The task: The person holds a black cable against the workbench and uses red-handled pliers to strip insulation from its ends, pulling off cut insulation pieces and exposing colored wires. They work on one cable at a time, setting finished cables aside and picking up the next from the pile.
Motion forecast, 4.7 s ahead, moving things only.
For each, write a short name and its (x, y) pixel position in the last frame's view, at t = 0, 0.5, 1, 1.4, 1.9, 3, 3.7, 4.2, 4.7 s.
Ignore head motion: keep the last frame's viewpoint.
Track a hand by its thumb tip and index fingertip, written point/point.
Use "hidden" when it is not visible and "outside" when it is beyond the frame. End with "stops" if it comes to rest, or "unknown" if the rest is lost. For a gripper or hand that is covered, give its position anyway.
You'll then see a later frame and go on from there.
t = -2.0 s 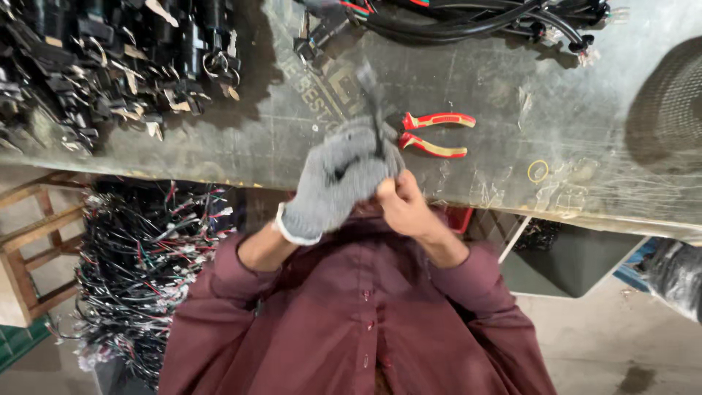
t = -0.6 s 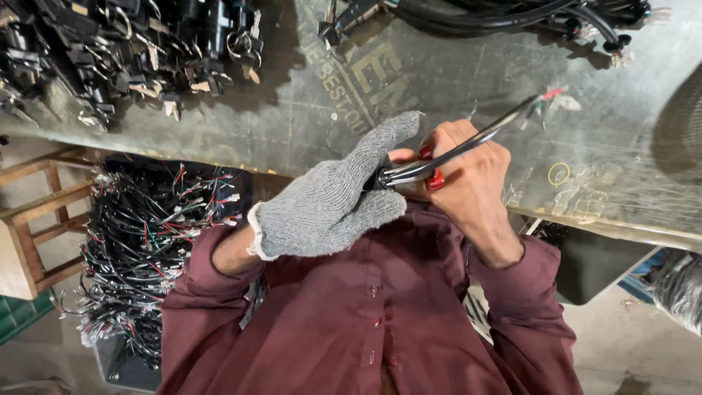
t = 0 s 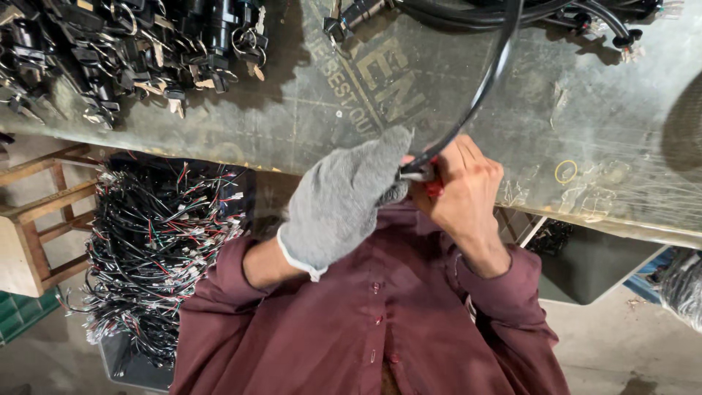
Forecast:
red and yellow pliers: (430, 178) (423, 179) (428, 158) (433, 140) (438, 117) (461, 107) stops
black cable with ignition switch: (448, 140) (453, 132) (459, 179) (458, 178) hidden hidden hidden hidden hidden
black cable with ignition switch: hidden hidden hidden hidden hidden (461, 160) (364, 162) (472, 257) (383, 94)
left hand: (391, 193)/(400, 139) (394, 193)/(398, 134) (399, 225)/(421, 161) (413, 218)/(434, 146) (271, 140)/(237, 72) (380, 158)/(394, 135) (349, 165)/(368, 144) (438, 268)/(450, 252) (381, 142)/(392, 114)
right hand: (410, 170)/(430, 157) (400, 173)/(426, 161) (395, 171)/(418, 163) (387, 164)/(417, 157) (414, 132)/(447, 91) (447, 197)/(427, 201) (394, 188)/(408, 172) outside/(588, 295) (392, 152)/(384, 120)

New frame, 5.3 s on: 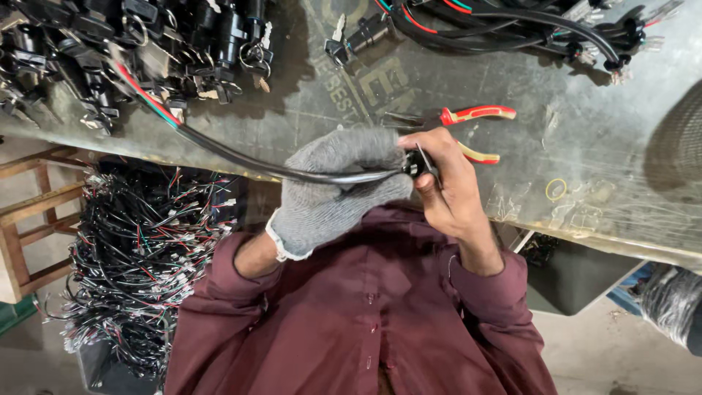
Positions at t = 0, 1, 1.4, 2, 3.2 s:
red and yellow pliers: (455, 118) (455, 118) (455, 118) (455, 118) (442, 161)
black cable with ignition switch: (324, 178) (384, 142) (339, 149) (406, 105) (456, 147)
left hand: (402, 189)/(393, 152) (417, 208)/(437, 152) (392, 218)/(407, 195) (403, 165)/(419, 127) (395, 202)/(401, 129)
right hand: (416, 180)/(410, 142) (415, 194)/(397, 172) (401, 206)/(378, 157) (424, 159)/(433, 132) (403, 148)/(434, 141)

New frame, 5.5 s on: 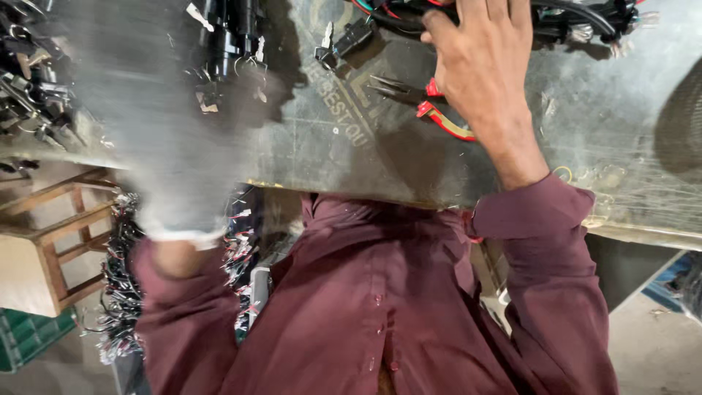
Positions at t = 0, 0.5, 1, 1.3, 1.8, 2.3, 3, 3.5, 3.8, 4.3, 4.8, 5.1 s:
black cable with ignition switch: hidden (470, 135) (351, 252) (371, 197) (502, 256) (399, 99) (307, 143) (301, 119) (329, 96) (337, 131) (343, 156) (392, 79)
left hand: (283, 77)/outside (425, 190)/(431, 169) (400, 176)/(411, 162) (338, 179)/(345, 151) (456, 275)/(468, 252) (374, 153)/(398, 134) (370, 171)/(339, 91) (367, 159)/(355, 126) (368, 167)/(371, 141) (401, 199)/(411, 161) (401, 202)/(407, 183) (386, 156)/(401, 119)
right hand: (441, 37)/(438, 19) (557, 95)/(593, 81) (363, 277)/(335, 247) (373, 200)/(383, 185) outside/(624, 288) (451, 133)/(428, 111) (383, 175)/(387, 138) (376, 171)/(383, 134) (392, 158)/(390, 142) (404, 179)/(392, 160) (405, 212)/(380, 173) (409, 159)/(420, 130)

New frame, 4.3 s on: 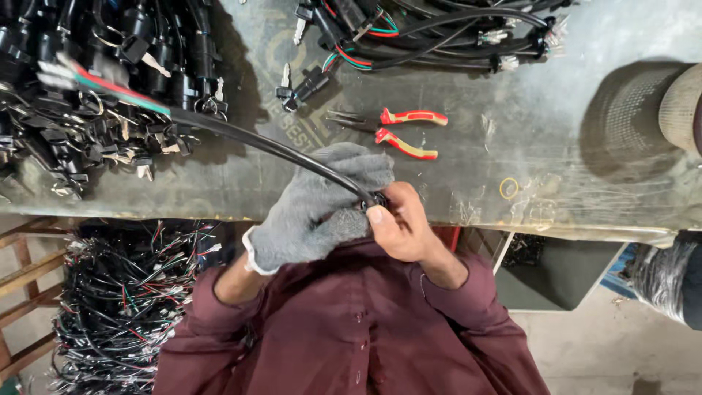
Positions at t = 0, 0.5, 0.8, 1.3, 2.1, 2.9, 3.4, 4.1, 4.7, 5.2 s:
red and yellow pliers: (392, 127) (392, 127) (392, 127) (422, 130) (389, 176) (388, 196) (382, 184) (393, 140) stops
black cable with ignition switch: (302, 160) (310, 184) (350, 109) (379, 128) (399, 136) (406, 143) (412, 160) hidden hidden hidden
left hand: (368, 221)/(374, 184) (368, 224)/(373, 205) (351, 181)/(361, 145) (346, 174)/(358, 153) (366, 219)/(351, 151) (365, 214)/(355, 159) (345, 220)/(349, 167) (314, 128)/(276, 63) (353, 177)/(366, 156) (322, 208)/(331, 195)
right hand: (370, 201)/(358, 183) (375, 232)/(349, 196) (373, 182)/(382, 153) (429, 145)/(420, 124) (373, 177)/(385, 162) (379, 195)/(393, 182) (369, 186)/(376, 167) (428, 69)/(417, 62) (366, 229)/(353, 208) (362, 219)/(356, 202)

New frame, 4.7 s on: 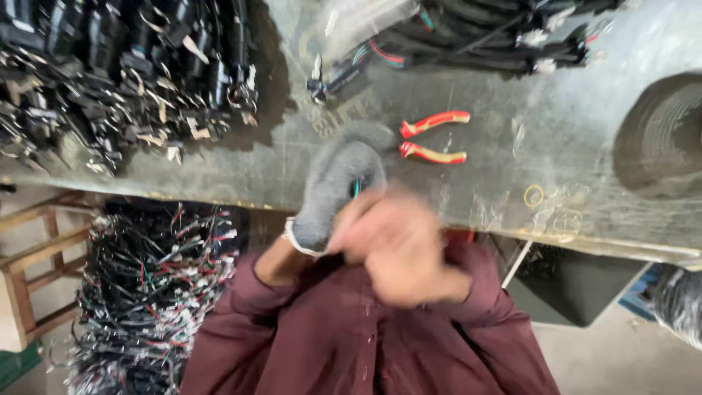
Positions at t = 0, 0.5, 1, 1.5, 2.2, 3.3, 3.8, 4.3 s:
red and yellow pliers: (418, 139) (418, 139) (418, 139) (418, 139) (418, 139) (418, 139) (418, 139) (427, 174)
black cable with ignition switch: (359, 189) (347, 185) (473, 270) (345, 151) (341, 145) (359, 175) (337, 96) (439, 154)
left hand: (375, 173)/(389, 153) (341, 202)/(351, 190) (440, 290)/(449, 264) (373, 177)/(372, 151) (402, 197)/(395, 164) (394, 224)/(396, 212) (341, 139)/(357, 121) (376, 191)/(392, 155)
right hand: (384, 226)/(373, 204) (381, 216)/(376, 199) outside/(630, 279) (386, 187)/(387, 160) (412, 188)/(415, 158) (405, 229)/(380, 184) (392, 175)/(423, 116) (412, 163)/(428, 155)

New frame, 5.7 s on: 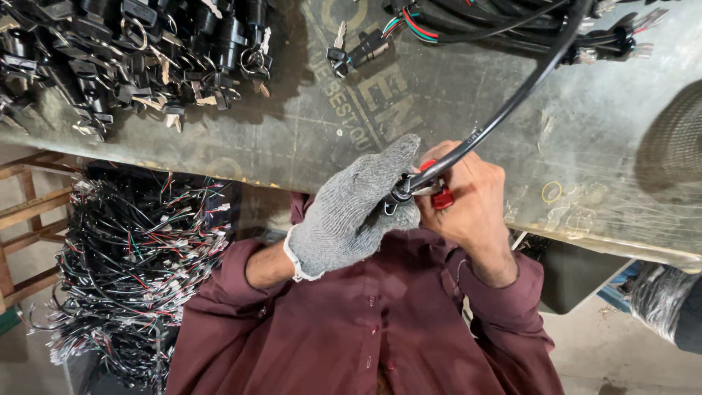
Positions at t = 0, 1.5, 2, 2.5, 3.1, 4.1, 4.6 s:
red and yellow pliers: (433, 187) (419, 171) (436, 117) stops
black cable with ignition switch: (466, 145) (399, 174) (321, 111) (186, 2) stops
black cable with ignition switch: hidden hidden hidden (471, 112) (346, 187) (442, 108) (329, 146)
left hand: (409, 219)/(408, 148) (389, 201)/(400, 137) (229, 101)/(163, 33) (411, 192)/(426, 180) (314, 155)/(323, 152) (376, 147)/(386, 139) (394, 180)/(384, 128)
right hand: (416, 175)/(427, 167) (397, 175)/(412, 156) (440, 68)/(443, 35) (475, 140)/(487, 111) (363, 204)/(371, 187) (593, 140)/(540, 121) (411, 176)/(416, 140)

